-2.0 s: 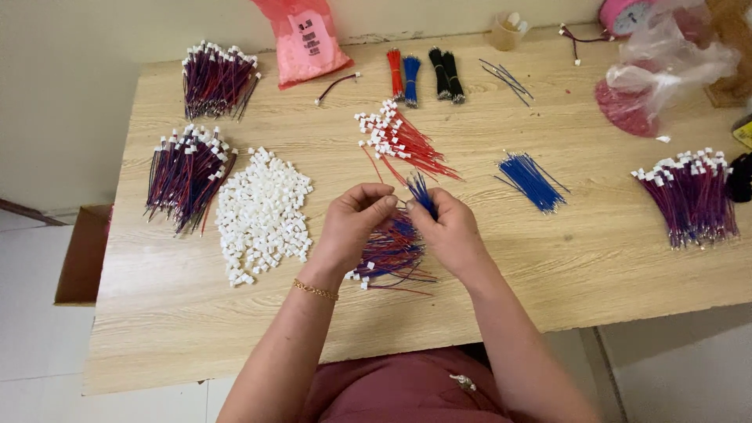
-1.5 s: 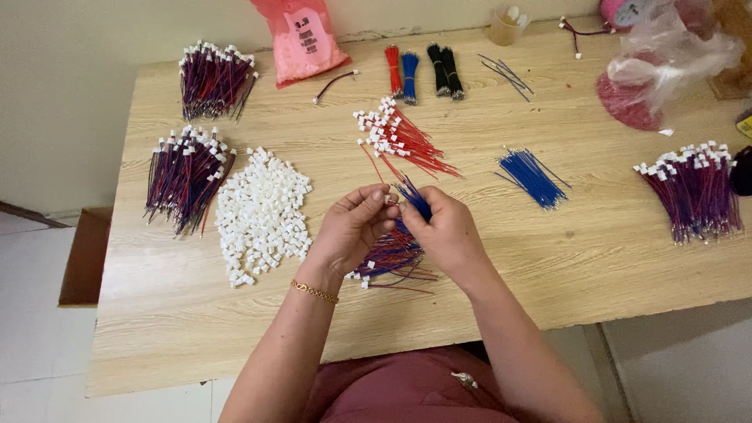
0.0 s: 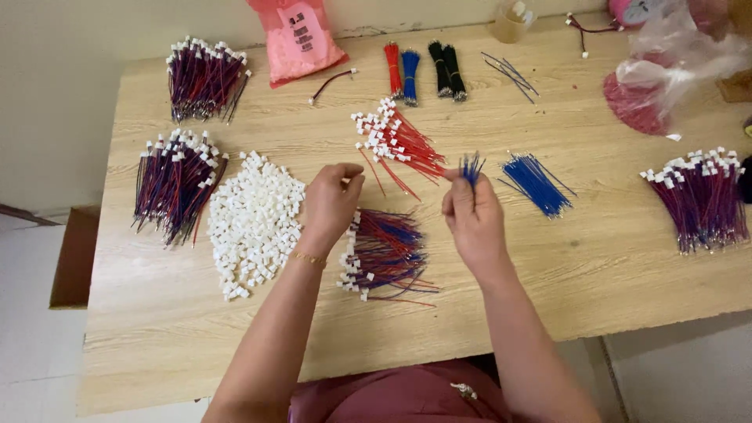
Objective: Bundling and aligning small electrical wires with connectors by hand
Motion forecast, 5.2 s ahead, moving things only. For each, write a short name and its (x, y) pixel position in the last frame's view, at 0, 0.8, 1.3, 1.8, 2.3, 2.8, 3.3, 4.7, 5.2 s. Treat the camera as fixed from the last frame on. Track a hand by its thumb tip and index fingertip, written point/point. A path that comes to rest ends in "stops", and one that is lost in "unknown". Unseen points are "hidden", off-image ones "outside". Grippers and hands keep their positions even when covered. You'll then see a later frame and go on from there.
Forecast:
bunch of blue wires: (471, 174) (439, 179) (416, 207) (424, 221) (416, 226) (410, 219) (407, 218) (415, 198) (416, 218)
red wire with white connector: (397, 179) (389, 177) (397, 204) (397, 227) (390, 230) (390, 226) (388, 222) hidden hidden
red wire with white connector: hidden hidden hidden hidden hidden hidden hidden (389, 205) (394, 223)
left hand: (362, 177)/(360, 170) (371, 169)/(376, 163) (387, 207)/(393, 198) (383, 222)/(392, 214) (372, 217)/(388, 213) (377, 216)/(390, 210) (383, 216)/(394, 211) (388, 192)/(386, 181) (391, 219)/(390, 213)
right hand: (460, 177)/(444, 178) (435, 184)/(425, 185) (409, 212)/(408, 216) (405, 227)/(411, 226) (398, 232)/(404, 231) (399, 225)/(407, 225) (395, 223)/(401, 219) (409, 201)/(406, 203) (398, 221)/(401, 224)

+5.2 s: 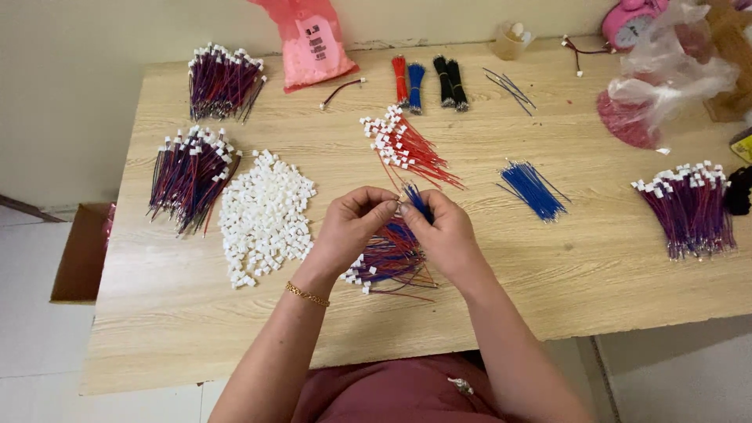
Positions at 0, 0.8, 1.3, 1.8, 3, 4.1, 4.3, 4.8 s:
bunch of blue wires: (419, 203) (415, 209) (412, 206) (414, 203) (408, 200) (458, 160) (453, 162) (433, 167)
red wire with white connector: (398, 208) (393, 210) (392, 207) (392, 205) (390, 207) (402, 191) stops
left hand: (396, 205)/(395, 200) (379, 198)/(386, 193) (384, 199)/(388, 192) (376, 197)/(380, 189) (381, 198)/(382, 191) (370, 150)/(373, 141) (375, 144)/(380, 138) (369, 155)/(374, 149)
right hand: (403, 206)/(405, 209) (402, 215)/(403, 217) (403, 211)/(406, 212) (400, 208)/(406, 212) (398, 206)/(406, 208) (450, 161)/(440, 163) (448, 165)/(442, 172) (424, 169)/(422, 174)

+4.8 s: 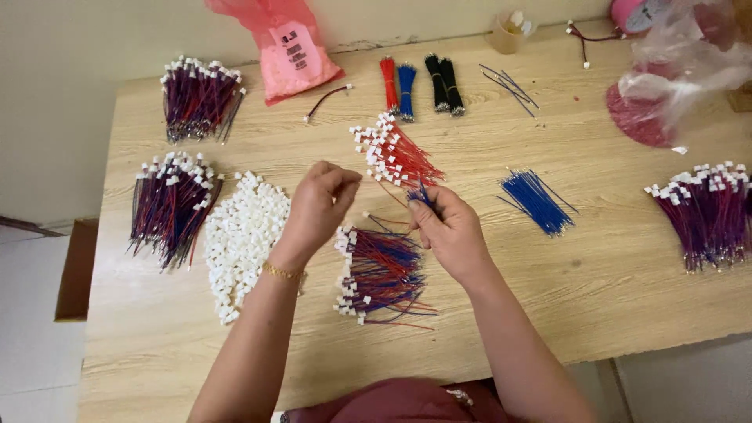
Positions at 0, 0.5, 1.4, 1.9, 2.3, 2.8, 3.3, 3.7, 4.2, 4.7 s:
bunch of blue wires: (423, 200) (406, 239) (408, 254) (408, 249) (405, 245) (428, 209) (427, 203) (409, 211) (405, 243) (409, 253)
red wire with white connector: (389, 192) (386, 234) (382, 257) (383, 254) (381, 248) (388, 224) (387, 220) (387, 220) hidden hidden
red wire with white connector: hidden hidden hidden hidden hidden hidden (395, 187) (383, 188) (383, 240) (382, 256)
left hand: (354, 186)/(359, 178) (380, 239)/(384, 231) (368, 246)/(379, 238) (368, 246)/(378, 236) (373, 239)/(382, 231) (357, 223)/(362, 216) (372, 174)/(371, 172) (358, 186)/(359, 182) (376, 240)/(378, 229) (373, 250)/(379, 239)
right hand: (413, 203)/(411, 207) (396, 242)/(395, 244) (387, 263)/(395, 259) (392, 259)/(397, 256) (386, 251)/(391, 248) (416, 214)/(409, 216) (421, 204)/(418, 212) (410, 216)/(398, 218) (391, 245)/(394, 249) (391, 260)/(397, 254)

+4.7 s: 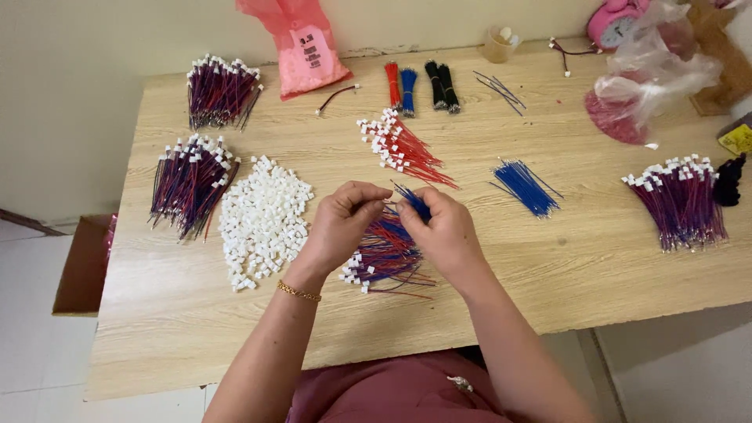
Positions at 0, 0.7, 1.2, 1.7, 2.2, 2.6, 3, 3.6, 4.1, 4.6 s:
bunch of blue wires: (415, 203) (413, 204) (412, 205) (413, 202) (407, 199) (407, 190) (452, 160) (430, 169) (419, 185) (426, 197)
red wire with white connector: (391, 206) (388, 204) (388, 204) (388, 203) (386, 200) (391, 200) (413, 188) (413, 188) hidden hidden
red wire with white connector: hidden hidden hidden hidden hidden hidden hidden (410, 177) (406, 181) (402, 195)
left hand: (383, 203)/(388, 194) (378, 205)/(379, 189) (380, 205)/(381, 189) (382, 206)/(382, 191) (384, 204)/(384, 190) (384, 203)/(385, 190) (397, 178)/(397, 165) (397, 173)/(398, 169) (402, 179)/(404, 169) (395, 193)/(400, 185)
right hand: (399, 208)/(404, 205) (398, 205)/(403, 205) (399, 206)/(402, 207) (396, 204)/(401, 207) (393, 196)/(396, 201) (403, 189)/(400, 203) (452, 162)/(444, 168) (429, 170)/(425, 169) (415, 187)/(414, 185) (411, 195)/(413, 191)

